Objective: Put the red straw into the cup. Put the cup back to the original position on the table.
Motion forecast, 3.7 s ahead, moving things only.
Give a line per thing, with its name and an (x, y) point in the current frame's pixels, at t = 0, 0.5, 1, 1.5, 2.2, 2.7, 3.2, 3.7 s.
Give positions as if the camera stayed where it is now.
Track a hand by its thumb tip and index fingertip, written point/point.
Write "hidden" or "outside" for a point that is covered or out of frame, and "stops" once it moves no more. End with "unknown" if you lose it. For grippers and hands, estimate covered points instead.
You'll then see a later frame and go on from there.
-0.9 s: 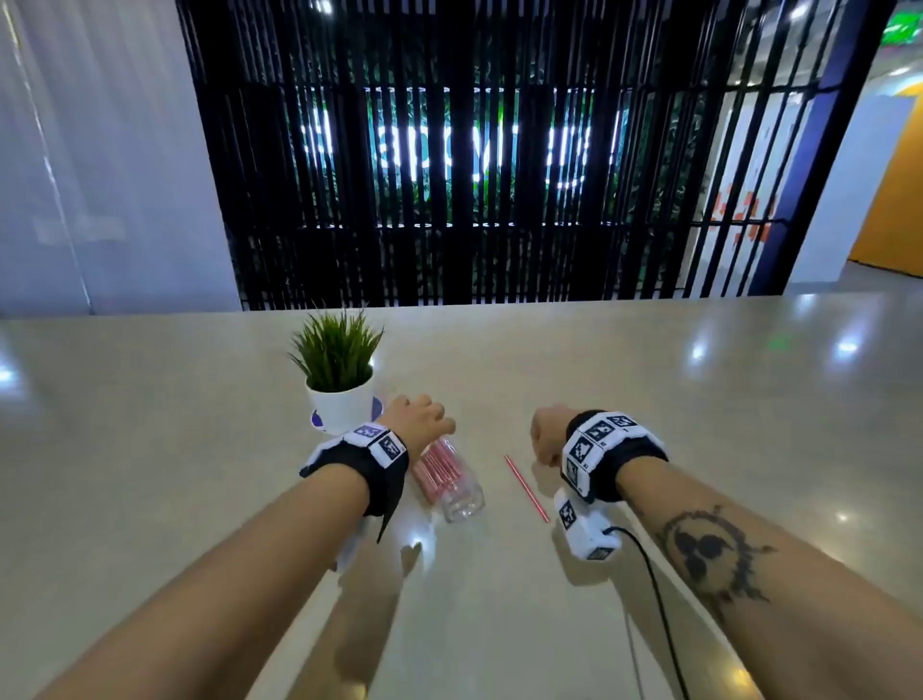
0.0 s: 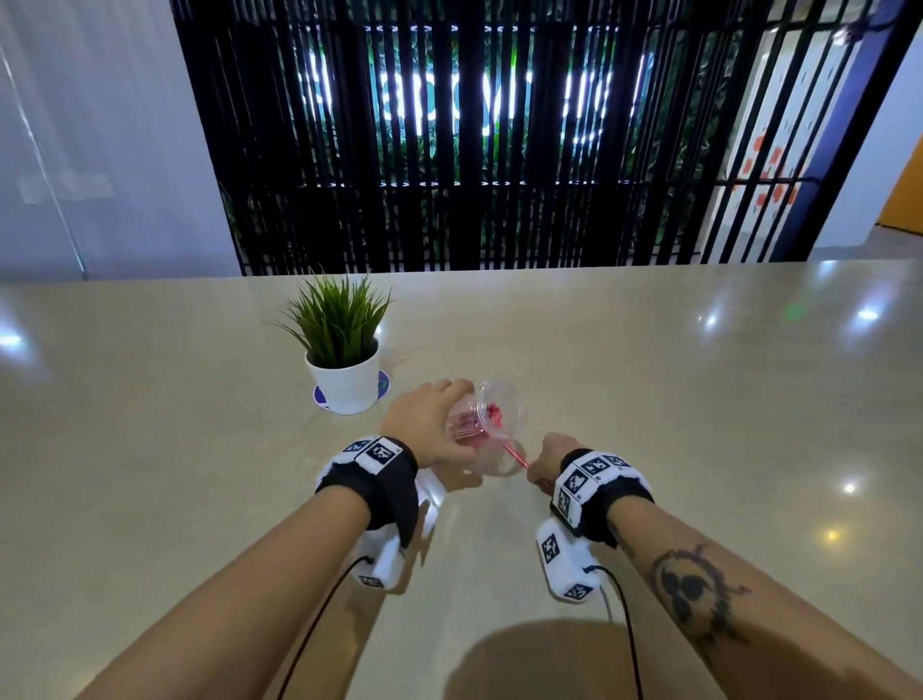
transparent cup with red straws: (483, 426) (477, 424) (481, 429) (487, 413) (482, 382) (432, 312) (431, 342) (434, 342)
red straw: (522, 460) (584, 292) (472, 366) hidden hidden hidden hidden hidden
left hand: (487, 453)/(476, 391) (499, 434)/(465, 407) (507, 437)/(472, 407) (520, 425)/(468, 406) (482, 412)/(457, 372) (435, 335)/(412, 307) (431, 361)/(411, 339) (434, 365)/(414, 340)
right hand: (536, 474)/(542, 473) (578, 299)/(574, 304) (474, 357)/(477, 362) (500, 356)/(519, 340) (458, 399)/(493, 359) (425, 326)/(442, 296) (426, 356)/(443, 327) (429, 357)/(445, 330)

